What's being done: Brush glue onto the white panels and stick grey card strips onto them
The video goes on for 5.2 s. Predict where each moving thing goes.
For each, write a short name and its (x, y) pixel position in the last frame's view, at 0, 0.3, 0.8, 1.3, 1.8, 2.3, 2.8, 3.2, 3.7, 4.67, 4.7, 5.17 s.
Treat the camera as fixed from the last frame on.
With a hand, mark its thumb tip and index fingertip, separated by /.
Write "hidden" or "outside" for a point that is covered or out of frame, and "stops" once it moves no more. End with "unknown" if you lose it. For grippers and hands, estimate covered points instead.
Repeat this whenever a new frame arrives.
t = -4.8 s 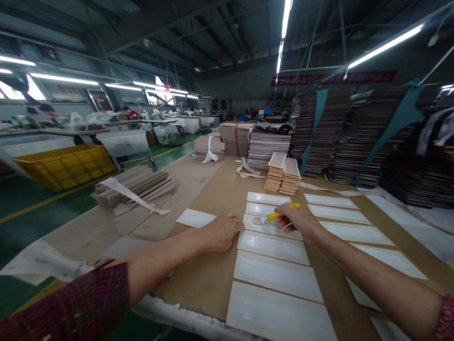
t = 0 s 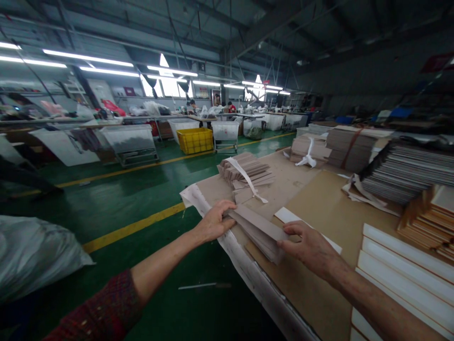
grey card strip: (260, 224) (270, 220) (307, 236) (312, 228) (312, 230) (308, 231) stops
left hand: (232, 222)/(239, 210) (245, 216)/(242, 189) (279, 215)/(278, 207) (271, 210)/(279, 211) (273, 212)/(280, 215) (274, 214)/(283, 216) (275, 214)/(281, 217) (269, 214)/(281, 215) (270, 217)/(279, 221) stops
right hand: (280, 240)/(280, 234) (301, 243)/(294, 241) (331, 266)/(322, 246) (339, 250)/(335, 239) (337, 252)/(333, 241) (332, 253)/(330, 240) (329, 252)/(326, 240) (331, 254)/(328, 240) (331, 254)/(323, 243) stops

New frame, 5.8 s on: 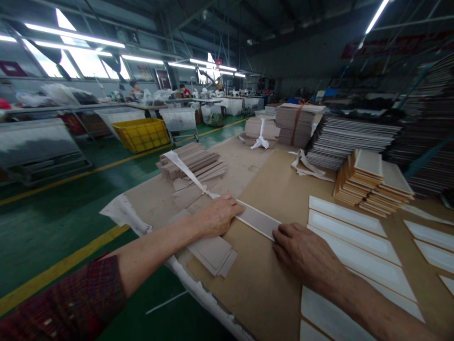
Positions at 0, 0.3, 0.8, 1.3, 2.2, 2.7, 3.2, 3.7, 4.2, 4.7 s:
white panel: (259, 222) (259, 222) (261, 223) (255, 219) (417, 168) hidden hidden hidden hidden hidden
grey card strip: (259, 221) (259, 221) (261, 223) (255, 218) (417, 166) hidden hidden hidden hidden hidden
grey card strip: (210, 247) (210, 247) (210, 247) (210, 247) (210, 247) (210, 247) (210, 247) (192, 249) (206, 239) (307, 327)
left hand: (231, 216)/(240, 219) (231, 220)/(242, 222) (238, 209)/(238, 208) (235, 197)/(231, 200) unknown
right hand: (276, 244)/(277, 245) (271, 255)/(276, 248) (286, 232)/(290, 231) (279, 230)/(282, 223) (423, 173)/(419, 178) unknown

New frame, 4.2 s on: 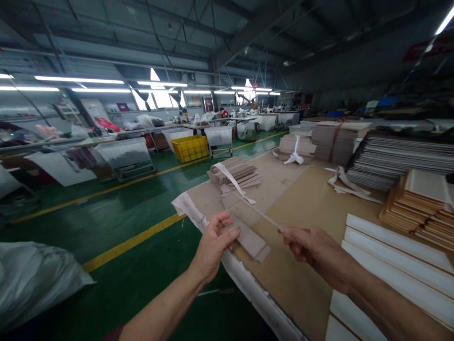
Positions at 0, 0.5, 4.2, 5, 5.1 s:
grey card strip: (260, 214) (327, 261) outside outside outside
left hand: (241, 228)/(233, 216) (307, 238)/(301, 234) outside outside outside
right hand: (280, 230)/(280, 246) (366, 304)/(337, 296) unknown

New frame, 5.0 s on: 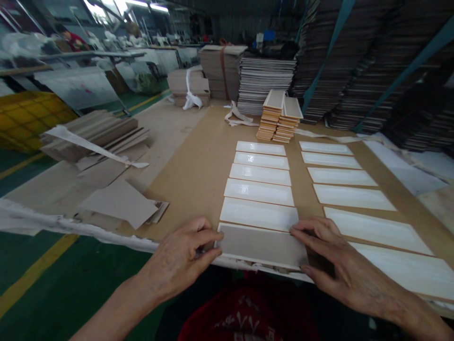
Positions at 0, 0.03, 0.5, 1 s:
right hand: (308, 265)/(289, 232) (310, 264)/(291, 231) (323, 266)/(299, 250) (312, 277)/(291, 258)

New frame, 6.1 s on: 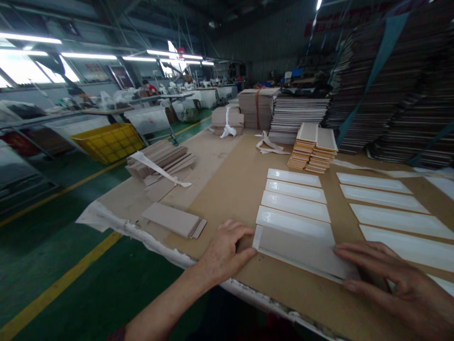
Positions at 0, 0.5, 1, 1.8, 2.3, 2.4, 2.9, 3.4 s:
grey card strip: (304, 251) (297, 251) (296, 251) (296, 250) (295, 249) stops
left hand: (254, 251)/(257, 236) (255, 247)/(256, 241) (255, 246)/(260, 240) (254, 244)/(261, 242) stops
right hand: (345, 280)/(331, 252) (335, 275)/(323, 250) (332, 271)/(321, 251) (334, 272)/(321, 250) (342, 273)/(324, 254) (343, 273)/(323, 254) (343, 278)/(323, 255) (333, 289)/(323, 258)

